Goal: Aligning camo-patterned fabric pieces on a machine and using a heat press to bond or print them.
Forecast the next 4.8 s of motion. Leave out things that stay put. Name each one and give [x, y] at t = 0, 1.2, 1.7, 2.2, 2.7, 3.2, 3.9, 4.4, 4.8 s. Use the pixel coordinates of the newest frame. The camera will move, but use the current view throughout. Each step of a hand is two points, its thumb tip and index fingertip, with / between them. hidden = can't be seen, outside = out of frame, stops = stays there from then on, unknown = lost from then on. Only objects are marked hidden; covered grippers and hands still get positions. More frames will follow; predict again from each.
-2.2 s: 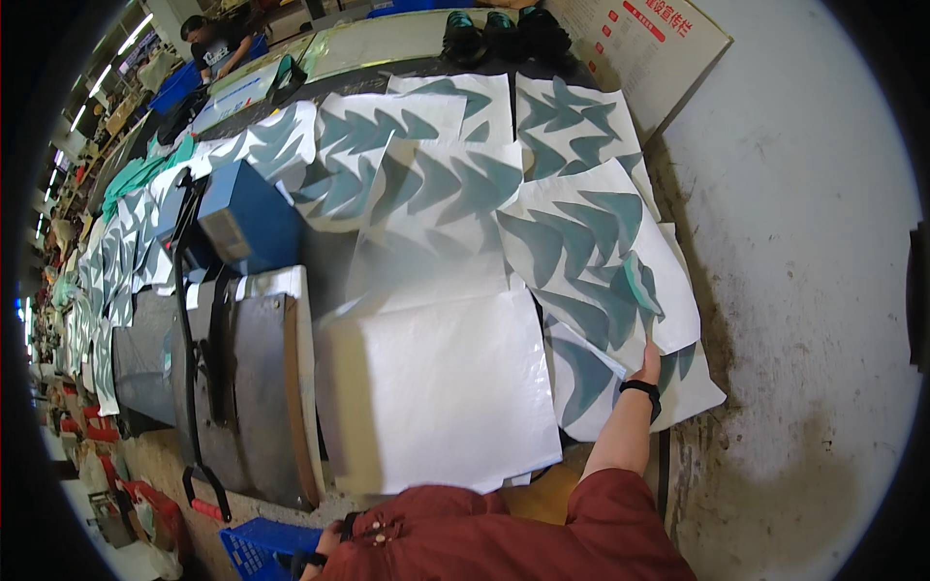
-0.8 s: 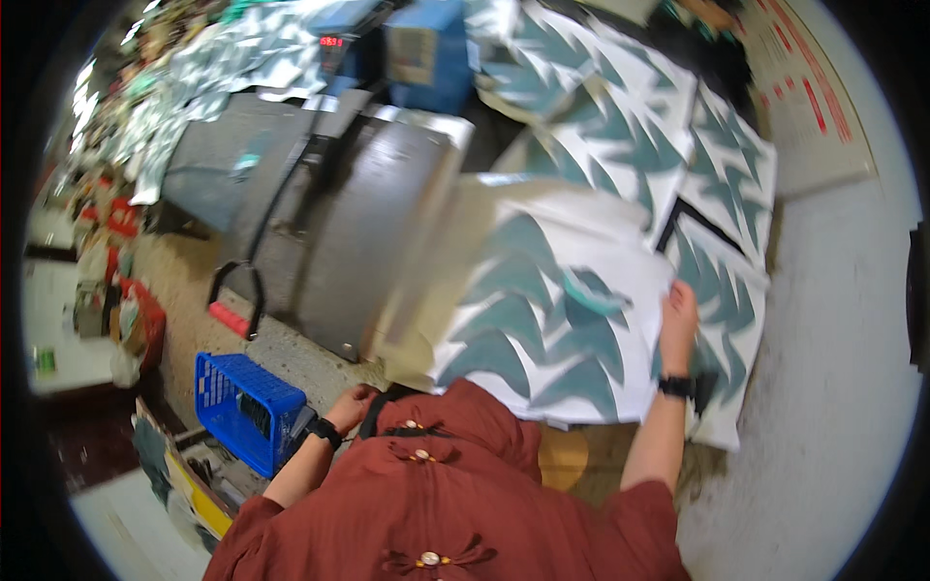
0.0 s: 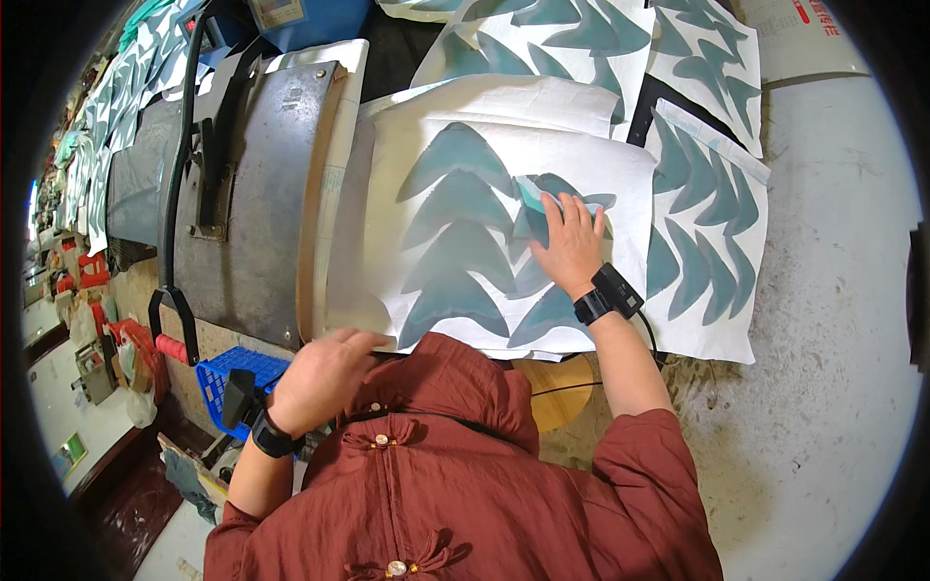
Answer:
bunch of teal fabric pieces: [552, 206] [496, 240] [460, 262] [462, 263] [445, 260] [442, 283] [447, 280] [452, 258] [445, 274]
teal curved fabric piece: [535, 273] hidden [555, 254] [557, 259] [577, 215] [457, 156] [449, 162] [450, 201] [451, 199]
teal curved fabric piece: [458, 153] [458, 153] [458, 153] [458, 153] [458, 153] [458, 153] [447, 154] [451, 195] [451, 195]
left hand: [367, 360]/[377, 345] [483, 254]/[487, 245] [435, 286]/[438, 277] [424, 278]/[429, 272] [412, 254]/[423, 242] [417, 286]/[421, 278] [418, 280]/[419, 275] [410, 259]/[419, 256] [442, 276]/[444, 264]
right hand: [538, 242]/[548, 195] [549, 230]/[552, 208] [561, 291]/[565, 269] [582, 240]/[590, 231] [611, 203]/[614, 197] [485, 147]/[495, 135] [473, 142]/[480, 139] [474, 187]/[466, 179] [445, 246]/[455, 239]

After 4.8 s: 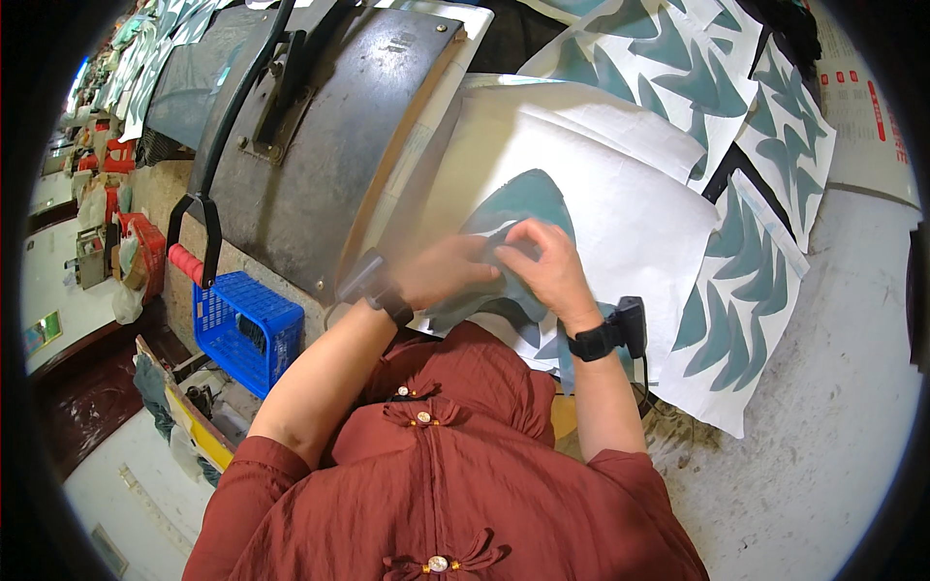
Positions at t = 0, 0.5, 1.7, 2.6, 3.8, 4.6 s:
heat press lid with lever handle: [312, 142] [312, 142] [312, 142] [295, 150] [222, 66] [222, 66]
bunch of teal fabric pieces: [494, 269] [511, 266] [512, 269] [496, 240] stops
left hand: [493, 270]/[496, 258] [482, 285]/[485, 275] [504, 268]/[496, 257] [209, 237]/[209, 262] unknown
right hand: [510, 243]/[519, 239] [559, 191]/[570, 191] [572, 214]/[578, 200] [509, 300]/[512, 292] [405, 293]/[445, 255] [419, 263]/[423, 265]

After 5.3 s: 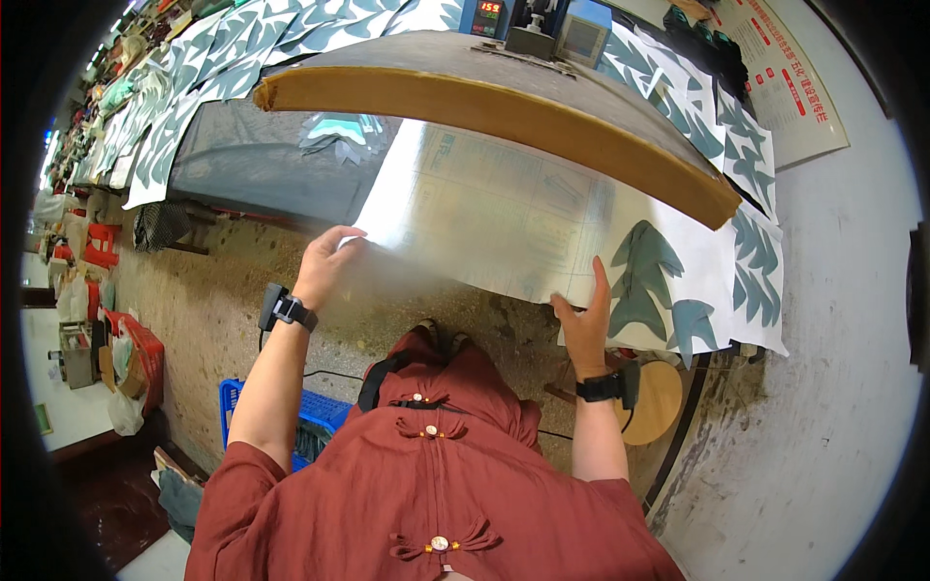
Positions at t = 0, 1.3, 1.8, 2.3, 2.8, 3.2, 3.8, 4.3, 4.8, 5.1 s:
white paper sheet: [487, 211] [179, 112] [221, 109] [290, 136] [297, 144] stops
teal curved fabric piece: hidden [445, 138] [445, 138] [445, 138] [445, 138] [449, 137] [439, 117] [276, 156] [294, 122] [318, 103]
right hand: [563, 299]/[598, 261] [298, 252]/[292, 234] [258, 189]/[260, 187] [307, 201]/[319, 191] [312, 197]/[336, 180] [404, 180]/[420, 153] [417, 133]/[422, 134] [297, 137]/[290, 133] [315, 188]/[318, 186] [324, 229]/[327, 225]

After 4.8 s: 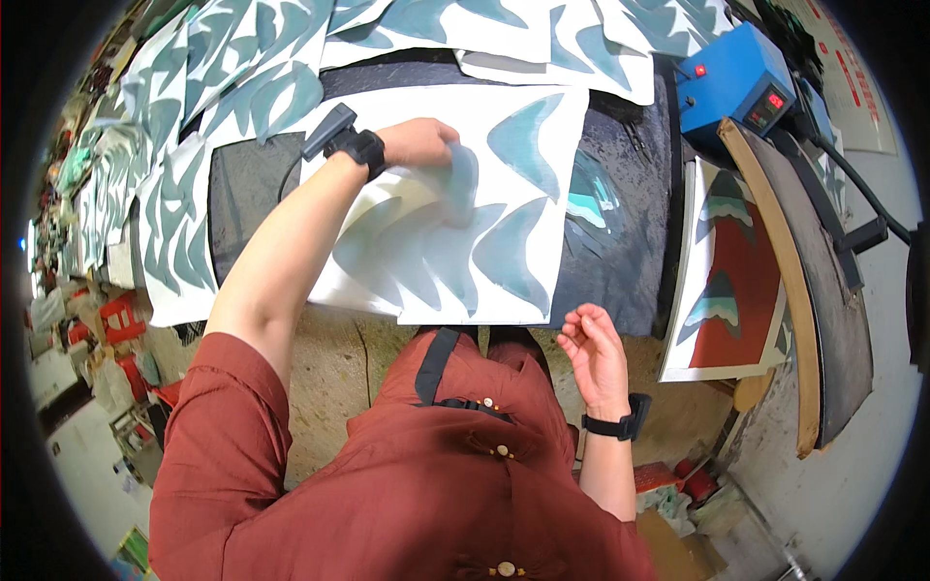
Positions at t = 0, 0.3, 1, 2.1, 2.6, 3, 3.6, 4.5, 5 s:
teal curved fabric piece: [456, 177] [454, 125] [448, 151] [454, 160] stops
teal curved fabric piece: [715, 302] [715, 302] [715, 302] [717, 300] [681, 319] [486, 318] [405, 172] [406, 161] [406, 161]
left hand: [440, 160]/[450, 161] [432, 120]/[432, 121] [439, 135]/[398, 125] [570, 305]/[571, 289] [572, 314]/[575, 295] [488, 312]/[499, 287] [409, 159]/[417, 146] [372, 265]/[358, 235] [405, 293]/[397, 269]
right hand: [587, 319]/[583, 310] [596, 355]/[593, 348] [659, 344]/[679, 343] [711, 317]/[704, 317] [678, 336]/[677, 326] [514, 266]/[510, 253] [535, 245]/[538, 236] [694, 243]/[710, 236] [718, 226]/[721, 224]

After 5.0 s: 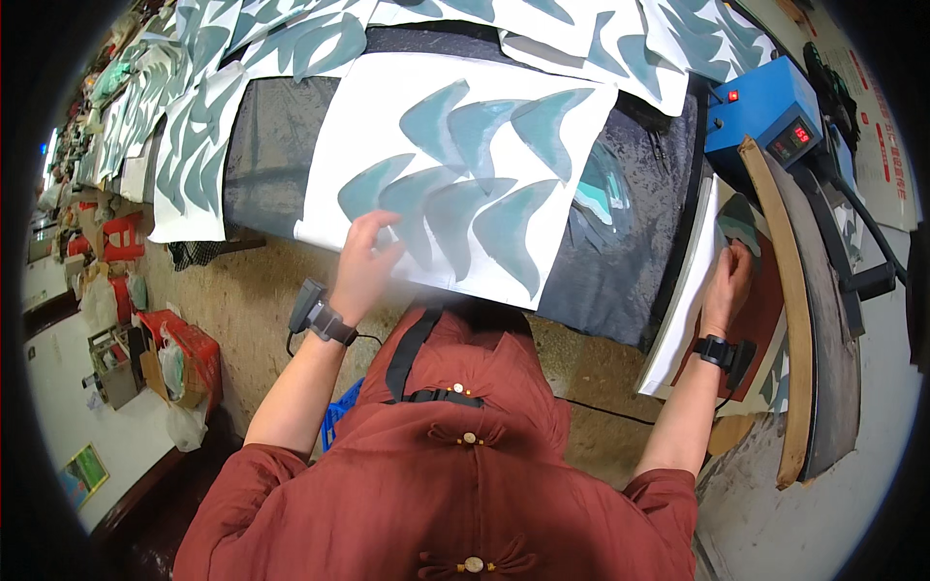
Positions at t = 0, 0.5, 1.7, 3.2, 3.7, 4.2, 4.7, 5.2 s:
white paper sheet: [453, 174] [453, 174] [468, 182] [297, 142] [201, 150] [146, 157] [170, 166] [154, 158]
teal curved fabric piece: [474, 132] [474, 132] [474, 132] [320, 98] [209, 109] [137, 138] hidden hidden
teal curved fabric piece: [429, 122] [429, 122] [429, 122] [286, 118] [193, 133] [134, 156] hidden hidden
teal curved fabric piece: [737, 225] [519, 275] [392, 117] [290, 124] [204, 143] [135, 177] hidden hidden
left hand: [398, 246]/[396, 220] [428, 255]/[453, 232] [309, 173]/[313, 172] [218, 220]/[229, 219] [166, 228]/[175, 224] [142, 224]/[147, 218] [157, 238]/[166, 236] [154, 206]/[152, 222]
right hand: [726, 249]/[729, 248] [567, 270]/[559, 268] [577, 262]/[590, 262] [444, 153]/[449, 167] [278, 117]/[285, 123] [235, 147]/[238, 143] [373, 295]/[382, 290] [404, 316]/[409, 310]

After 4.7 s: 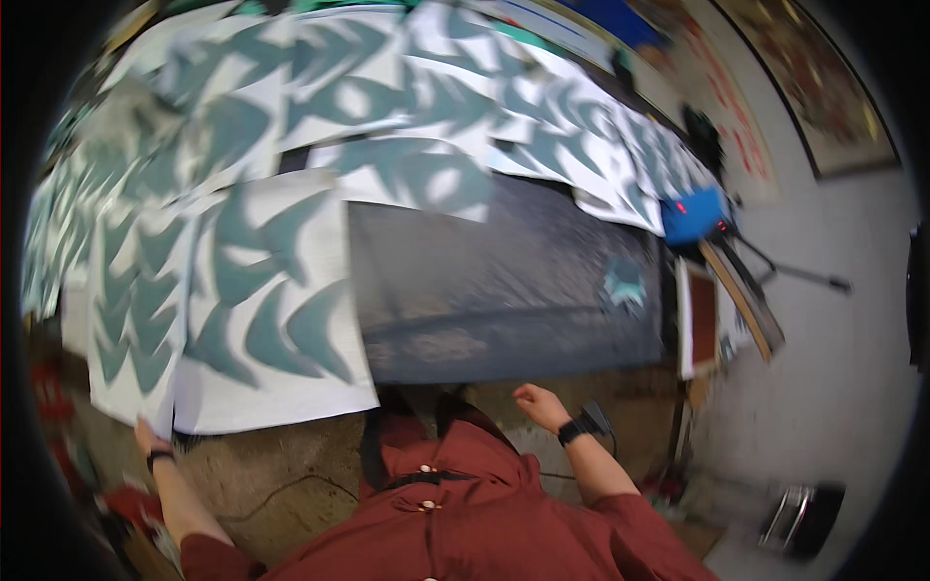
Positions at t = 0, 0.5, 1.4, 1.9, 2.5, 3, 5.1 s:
white paper sheet: [138, 305] [123, 292] [135, 292] stops
stack of teal striped fabric pieces: [625, 285] [625, 285] [619, 284] [622, 286] [667, 322] [690, 357] [677, 422]
left hand: [138, 411]/[147, 405] [138, 367]/[130, 390] [435, 410]/[411, 398] [479, 359]/[462, 342] [635, 323]/[626, 306] [659, 363]/[658, 349] [650, 414]/[648, 417]
right hand: [518, 401]/[517, 395] [535, 407]/[533, 402] [614, 292]/[624, 278] [616, 293]/[629, 287] [660, 330]/[656, 319] [675, 340]/[672, 344] [666, 414]/[671, 403]

